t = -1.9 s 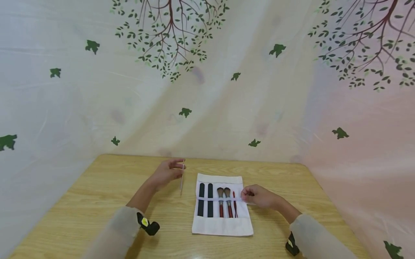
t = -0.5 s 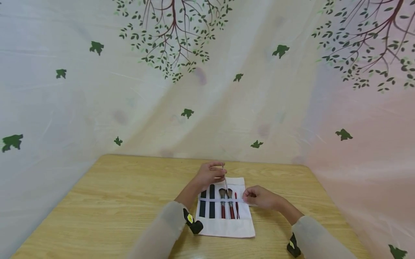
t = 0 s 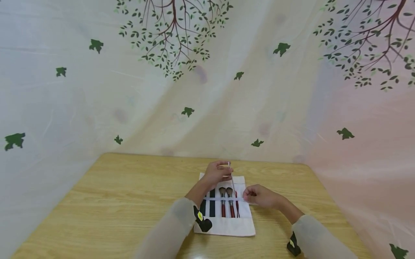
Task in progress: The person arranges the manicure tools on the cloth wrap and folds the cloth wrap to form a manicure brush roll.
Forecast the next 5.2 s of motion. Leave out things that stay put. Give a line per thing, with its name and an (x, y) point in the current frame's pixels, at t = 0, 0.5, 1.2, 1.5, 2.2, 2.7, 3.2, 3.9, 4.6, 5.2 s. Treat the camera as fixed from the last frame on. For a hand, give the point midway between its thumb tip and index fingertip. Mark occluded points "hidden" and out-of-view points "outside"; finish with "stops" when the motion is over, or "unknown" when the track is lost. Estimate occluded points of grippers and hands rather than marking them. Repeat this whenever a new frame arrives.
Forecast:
thin silver manicure tool: (231, 178) (237, 179) (240, 184) (241, 186) (241, 192) (242, 196) (242, 201) (242, 205) stops
left hand: (232, 166) (238, 168) (242, 174) (242, 176) (243, 180) (243, 183) (243, 187) (242, 190) (237, 181) (226, 182)

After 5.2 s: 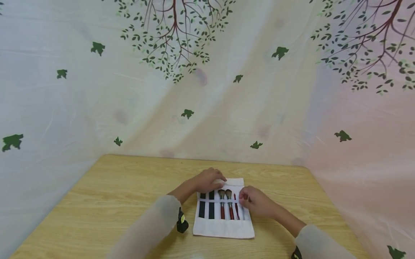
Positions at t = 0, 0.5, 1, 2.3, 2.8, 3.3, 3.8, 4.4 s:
thin silver manicure tool: (243, 211) (243, 211) (234, 197) (226, 194) (219, 188) stops
white cloth wrap: (223, 207) (223, 207) (217, 209) (216, 210) (214, 206) stops
left hand: (225, 183) (221, 187) (211, 189) (202, 202) (203, 207) (204, 215) (206, 218) (201, 220)
right hand: (240, 200) (229, 224) (229, 226) (225, 223) (232, 216) (229, 218) (232, 216) (232, 219)

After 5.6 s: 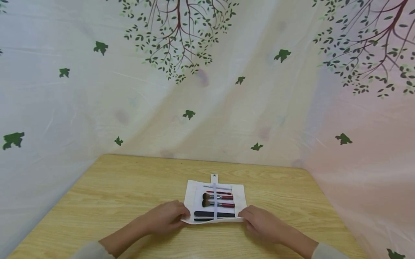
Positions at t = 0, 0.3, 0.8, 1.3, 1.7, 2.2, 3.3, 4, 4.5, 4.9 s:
white cloth wrap: (215, 202) (215, 199) (216, 198) (215, 198) (215, 198) (216, 198) (215, 197) (215, 192) stops
left hand: (187, 220) (188, 214) (191, 195) (190, 195) (189, 197) (190, 197) (200, 204) (201, 193) (201, 185) (201, 185)
right hand: (243, 219) (241, 209) (241, 199) (241, 198) (241, 198) (244, 199) (232, 207) (232, 193) (231, 186) (231, 187)

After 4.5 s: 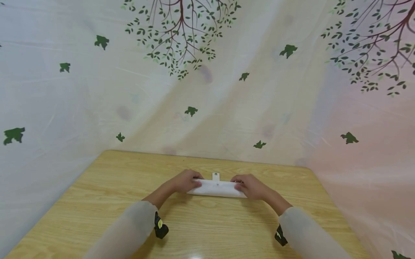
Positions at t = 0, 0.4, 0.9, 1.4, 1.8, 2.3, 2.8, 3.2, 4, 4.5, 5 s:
right hand: (233, 184) (233, 185) (234, 184) (233, 183) (234, 184) (231, 180) (220, 175) (217, 176) (220, 175) (219, 178) (219, 180)

